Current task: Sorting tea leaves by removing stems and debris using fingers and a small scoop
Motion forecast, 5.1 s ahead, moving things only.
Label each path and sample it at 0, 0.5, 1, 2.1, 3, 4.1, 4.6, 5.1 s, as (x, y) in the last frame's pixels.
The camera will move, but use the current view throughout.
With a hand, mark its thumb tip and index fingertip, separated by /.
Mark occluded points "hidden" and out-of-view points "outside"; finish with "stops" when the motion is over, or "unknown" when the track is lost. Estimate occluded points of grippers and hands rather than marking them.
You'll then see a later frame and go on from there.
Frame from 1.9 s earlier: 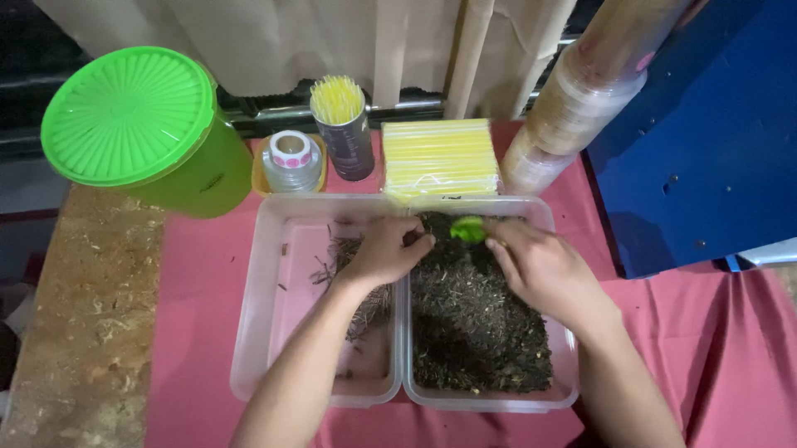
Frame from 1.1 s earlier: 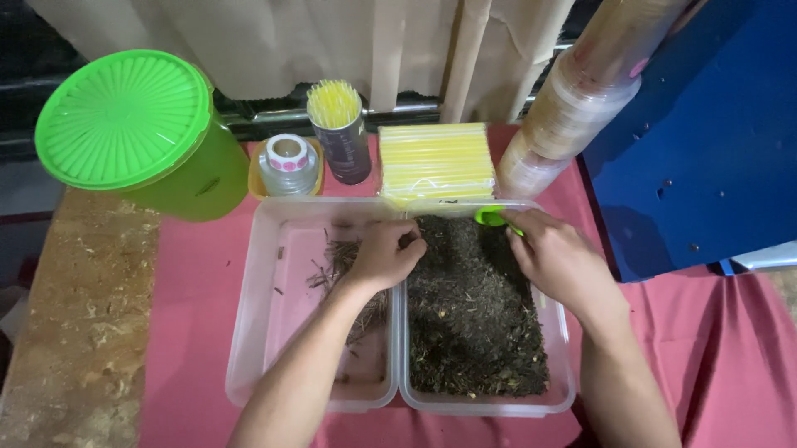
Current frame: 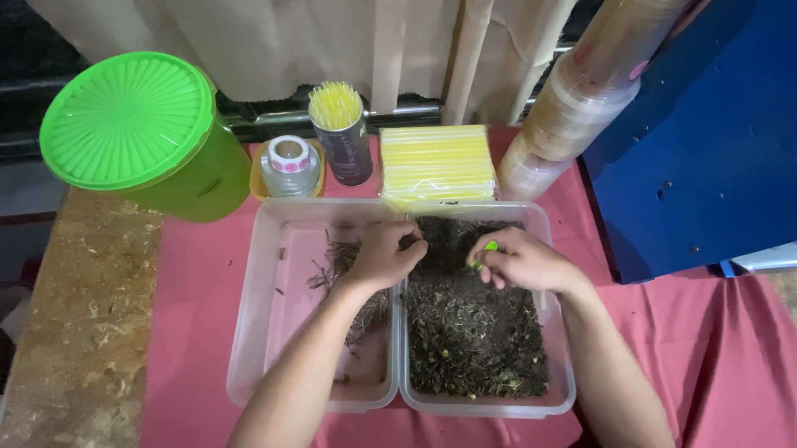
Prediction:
small green plastic scoop: (487, 250) (489, 243) (464, 276) (432, 303) (441, 244) (474, 259) (472, 246) (518, 235)
left hand: (423, 236)/(421, 251) (400, 289)/(414, 262) (423, 273)/(417, 262) (417, 273)/(413, 274) (411, 247)/(417, 238) (407, 258)/(414, 246) stops
right hand: (484, 257)/(473, 271) (508, 242)/(493, 238) (488, 273)/(474, 273) (450, 294)/(451, 303) (468, 258)/(453, 250) (493, 260)/(487, 264) (481, 257)/(476, 259) (530, 232)/(531, 227)

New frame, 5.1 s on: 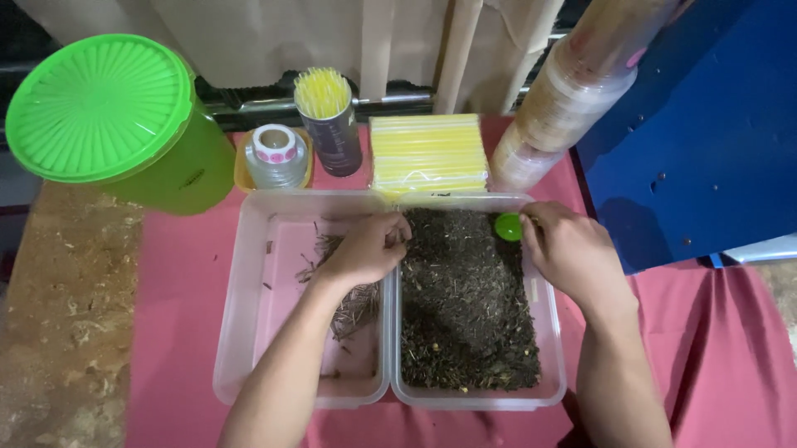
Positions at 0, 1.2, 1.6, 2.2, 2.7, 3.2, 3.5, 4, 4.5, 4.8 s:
small green plastic scoop: (509, 227) hidden (478, 228) (486, 249) (491, 265) (478, 225) (473, 248) (465, 245) (437, 234) (472, 272)
left hand: (398, 248)/(408, 241) (397, 248)/(407, 239) (398, 245)/(409, 237) (400, 245)/(408, 238) (399, 245)/(408, 239) (400, 246)/(407, 240) (400, 245)/(405, 239) (397, 245)/(408, 239) (409, 261)/(414, 241) (407, 242)/(411, 238)
right hand: (521, 223)/(522, 218) (484, 267)/(492, 278) (496, 237)/(487, 232) (503, 290)/(511, 301) (492, 250)/(490, 263) (491, 237)/(485, 225) (471, 249)/(459, 247) (486, 255)/(474, 247) (463, 258)/(449, 247) (482, 274)/(473, 275)

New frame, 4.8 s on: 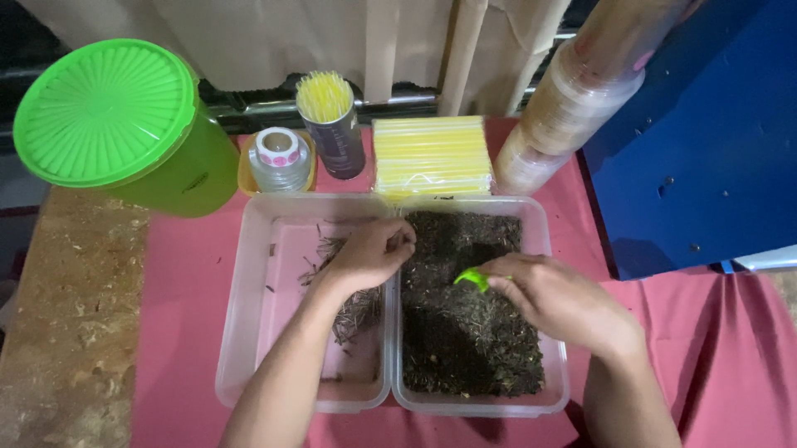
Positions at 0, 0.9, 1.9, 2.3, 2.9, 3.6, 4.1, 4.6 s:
small green plastic scoop: (473, 279) (462, 262) (476, 255) (485, 257) (459, 248) (466, 257) (471, 264) hidden
right hand: (483, 281)/(475, 281) (471, 258)/(465, 256) (496, 252)/(489, 246) (489, 259)/(493, 262) (470, 260)/(467, 254) (480, 253)/(483, 261) (492, 265)/(478, 262) (512, 260)/(518, 272)

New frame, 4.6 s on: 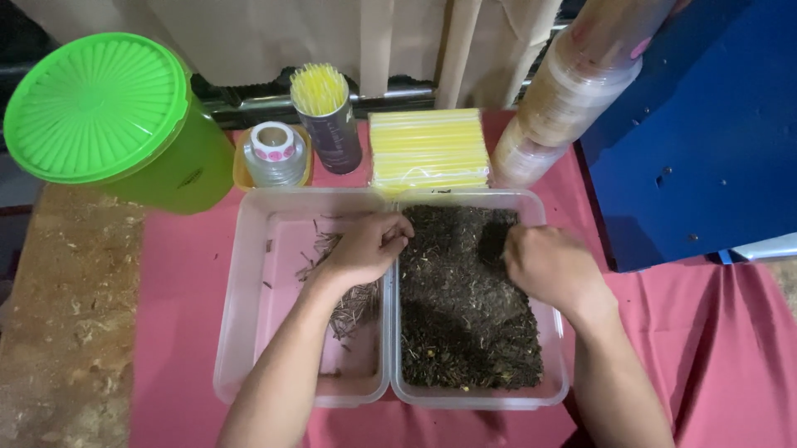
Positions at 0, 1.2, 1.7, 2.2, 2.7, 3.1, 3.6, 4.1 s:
small green plastic scoop: hidden (464, 224) (458, 258) (453, 214) (475, 257) (500, 222) (455, 263) (470, 248)
left hand: (401, 242)/(409, 240) (402, 247)/(409, 240) (406, 247)/(413, 236) (400, 248)/(401, 234) (405, 264)/(409, 239) (411, 261)/(413, 254) (408, 253)/(411, 248) (410, 251)/(411, 248)
right hand: (510, 252)/(517, 263) (478, 237)/(468, 235) (479, 268)/(459, 263) (471, 226)/(458, 215) (493, 257)/(478, 262) (512, 224)/(506, 216) (476, 271)/(470, 280) (485, 247)/(478, 248)

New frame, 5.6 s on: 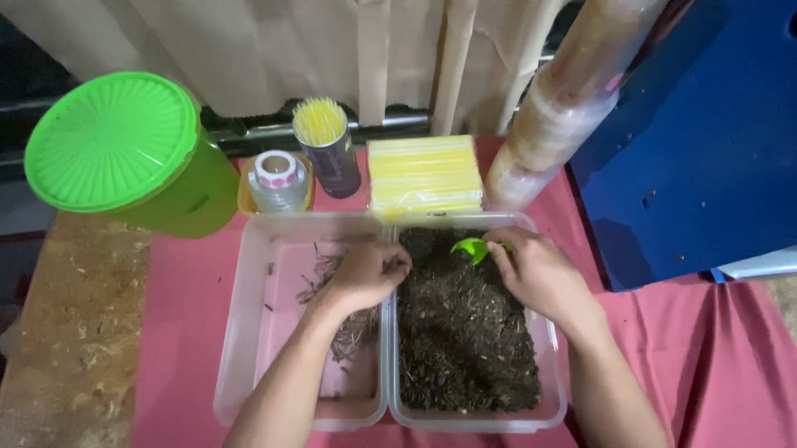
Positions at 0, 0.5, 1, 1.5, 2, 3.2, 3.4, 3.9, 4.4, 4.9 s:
small green plastic scoop: (472, 249) (471, 233) (439, 225) (440, 229) (441, 276) hidden hidden (460, 264) (434, 304) (431, 277)
left hand: (404, 273)/(410, 271) (406, 270)/(411, 267) (403, 273)/(402, 266) (404, 268)/(404, 252) (399, 267)/(405, 260) (398, 268)/(407, 265) (401, 271)/(408, 267) (402, 262)/(409, 261) stops
right hand: (492, 248)/(483, 244) (486, 243)/(476, 233) (466, 248)/(454, 241) (467, 249)/(453, 236) (465, 288)/(458, 292) (475, 279)/(486, 293) (470, 280)/(477, 290) (485, 277)/(475, 273) (445, 296)/(451, 304) (459, 277)/(441, 272)

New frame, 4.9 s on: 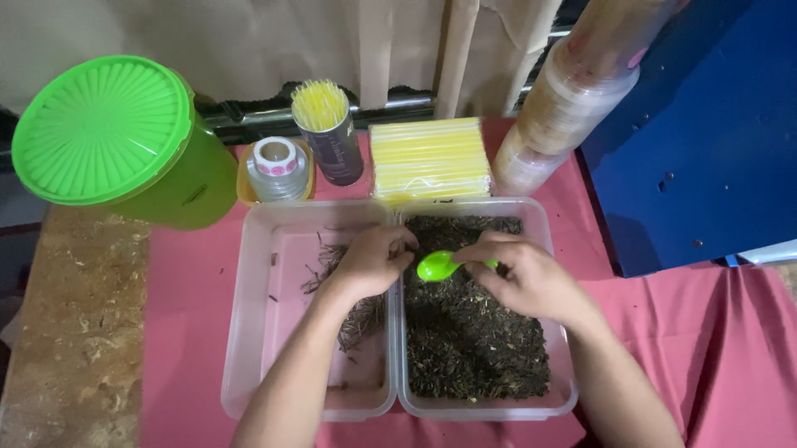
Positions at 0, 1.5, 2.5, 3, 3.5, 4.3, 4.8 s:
small green plastic scoop: (440, 265) (462, 288) (477, 283) (492, 265) (480, 243) (492, 268) (480, 235)
left hand: (408, 253)/(415, 245) (405, 256)/(415, 250) (405, 259)/(411, 255) (406, 260)/(408, 256) (405, 260)/(412, 255) (409, 255)/(414, 248) (430, 248)/(432, 244)
right hand: (469, 265)/(451, 260) (460, 276)/(464, 282) (478, 281)/(472, 262) (505, 256)/(508, 256) (477, 245)/(476, 240) (489, 259)/(488, 252) (500, 233)/(497, 226)

